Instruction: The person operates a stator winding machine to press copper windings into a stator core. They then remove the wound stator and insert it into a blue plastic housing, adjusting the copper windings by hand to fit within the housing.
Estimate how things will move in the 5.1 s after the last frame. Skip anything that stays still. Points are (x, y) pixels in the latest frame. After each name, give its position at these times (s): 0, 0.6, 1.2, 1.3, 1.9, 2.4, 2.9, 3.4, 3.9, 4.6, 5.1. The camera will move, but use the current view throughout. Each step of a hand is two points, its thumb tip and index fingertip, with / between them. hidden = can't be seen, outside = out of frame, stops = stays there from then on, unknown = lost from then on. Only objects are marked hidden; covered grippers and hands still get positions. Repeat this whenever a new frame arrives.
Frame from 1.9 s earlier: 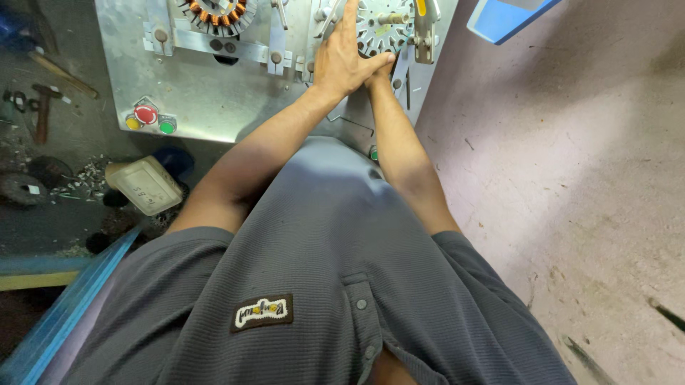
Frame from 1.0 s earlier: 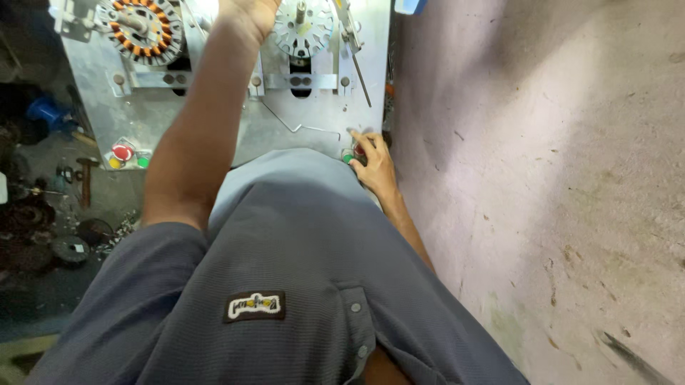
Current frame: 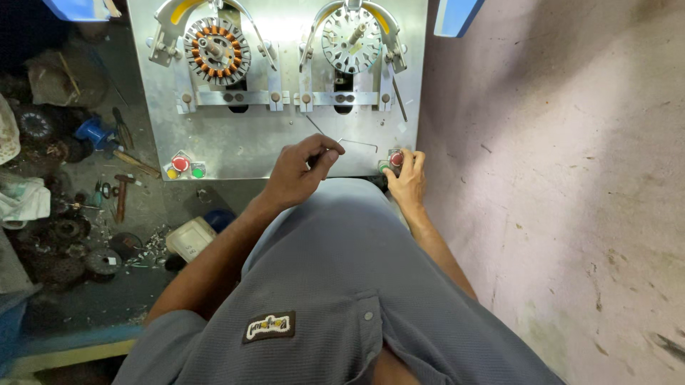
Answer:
left hand: (335, 153)/(339, 152) (359, 171)/(362, 169) (390, 176)/(391, 175) (389, 187)/(389, 187) (391, 171)/(394, 168) (362, 163)/(360, 161) (315, 211)/(315, 203) (236, 327)/(273, 305) (230, 303)/(254, 287) (312, 283)/(305, 266) (327, 236)/(311, 225)
right hand: (385, 170)/(401, 152) (391, 162)/(396, 160) (394, 162)/(397, 162) (393, 158)/(397, 158) (398, 41)/(395, 46) (388, 24)/(391, 32) (402, 13)/(407, 24) (415, 26)/(416, 27) (415, 38)/(415, 43) (396, 17)/(397, 22) (409, 25)/(407, 29)

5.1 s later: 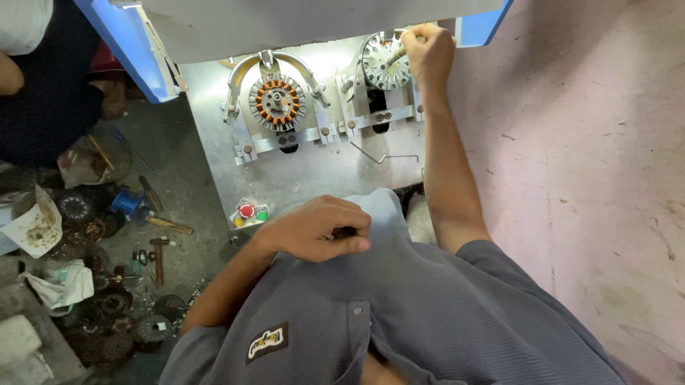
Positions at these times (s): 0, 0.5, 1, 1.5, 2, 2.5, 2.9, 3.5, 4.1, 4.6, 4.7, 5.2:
thin metal hex key: (367, 154) (367, 154) (343, 146) (353, 158) (363, 169) (388, 133) (384, 115) (366, 118) stops
thin metal hex key: (402, 156) (402, 156) (378, 160) (385, 152) (394, 142) stops
left hand: (366, 250)/(349, 243) (374, 254)/(365, 240) (372, 168)/(362, 165) (364, 161)/(364, 154) (358, 171)/(355, 165) (372, 113)/(368, 108) (357, 96)/(361, 94) (348, 95)/(351, 97) (348, 98)/(348, 95) (354, 99)/(356, 98) (353, 98)/(354, 97) (348, 99)/(353, 98)
right hand: (411, 41)/(410, 45) (384, 50)/(386, 51) (383, 163)/(385, 154) (389, 156)/(392, 151) (368, 175)/(370, 164) (398, 136)/(398, 136) (387, 123)/(389, 117) (371, 130)/(370, 120) (371, 122)/(362, 132) (374, 122)/(365, 132) (372, 124)/(368, 133) (366, 129)/(368, 131)

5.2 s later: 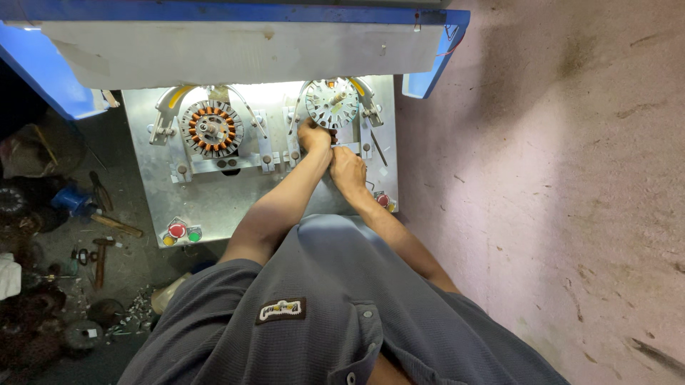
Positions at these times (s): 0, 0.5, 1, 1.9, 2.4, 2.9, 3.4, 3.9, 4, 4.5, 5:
thin metal hex key: (333, 147) (335, 150) (347, 170) (363, 167) stops
left hand: (319, 123)/(324, 122) (326, 127)/(325, 125) (282, 166)/(280, 163) (204, 61)/(214, 65) (238, 76)/(253, 70) (236, 157)/(223, 121) (267, 203)/(280, 176) (279, 213)/(277, 208) (279, 210)/(278, 204) (277, 206)/(274, 202) (279, 217)/(275, 213)
right hand: (334, 153)/(335, 155) (337, 146)/(330, 157) (363, 168)/(366, 169) (308, 196)/(310, 191) (314, 190)/(314, 189) (221, 74)/(218, 67) (278, 164)/(272, 147) (299, 211)/(294, 208) (298, 212)/(294, 208) (293, 190)/(288, 190) (259, 151)/(253, 141)

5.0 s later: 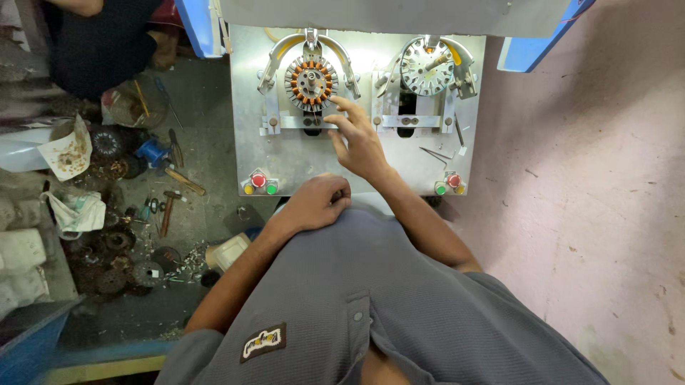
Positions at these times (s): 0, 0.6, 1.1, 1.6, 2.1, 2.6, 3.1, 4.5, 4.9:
left hand: (347, 203)/(343, 198) (353, 193)/(361, 172) (363, 178)/(380, 161) (413, 272)/(420, 288) (446, 253)/(448, 242) (399, 309)/(431, 292) (388, 348)/(441, 319) (460, 119)/(445, 73) (460, 114)/(442, 67)
right hand: (333, 134)/(329, 123) (365, 184)/(364, 176) (377, 205)/(379, 200) (389, 227)/(389, 226) (375, 260)/(371, 257) (452, 205)/(453, 204) (443, 148)/(445, 145) (480, 155)/(478, 150) (480, 156)/(479, 151)

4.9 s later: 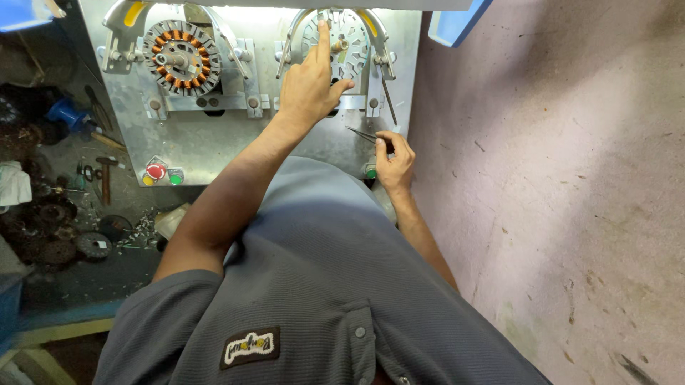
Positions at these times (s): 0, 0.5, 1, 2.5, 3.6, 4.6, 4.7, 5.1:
blue plastic spool: (303, 206) (303, 206) (303, 206) (303, 206) (303, 206) (125, 198) (143, 187) (174, 186)
cream plastic tray: (171, 221) (171, 221) (171, 221) (171, 221) (73, 263) (187, 231) stops
left hand: (353, 87)/(318, 21) (352, 79)/(317, 13) (350, 77)/(315, 11) (252, 286)/(246, 287) (98, 331)/(77, 344) (80, 333)/(63, 326) (77, 345)/(61, 335) outside
right hand: (380, 139)/(379, 133) (381, 139)/(380, 134) (380, 139)/(379, 133) (295, 275)/(289, 268) (54, 288)/(37, 270) (123, 234)/(109, 223) (136, 235)/(124, 223) (171, 279)/(164, 246)

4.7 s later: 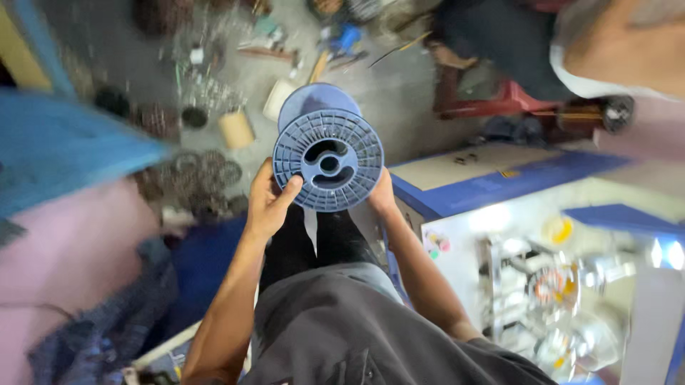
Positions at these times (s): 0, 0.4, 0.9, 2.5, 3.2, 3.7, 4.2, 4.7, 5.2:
blue plastic spool: (326, 152) (415, 210) (356, 284) (228, 272) (321, 311) (424, 367) (451, 371) (445, 375) (438, 374)
left hand: (296, 173)/(292, 155) (357, 231)/(369, 190) (305, 259)/(324, 236) (46, 316)/(86, 283) (251, 315)/(260, 272) (408, 368)/(409, 344) (422, 368)/(421, 338) (491, 307)/(500, 285) (519, 307)/(511, 297)
right hand: (351, 170)/(353, 157) (440, 226)/(471, 208) (422, 306)/(395, 281) (278, 262)/(289, 249) (395, 323)/(387, 295) (432, 344)/(424, 330) outside/(487, 378) outside/(484, 383) outside

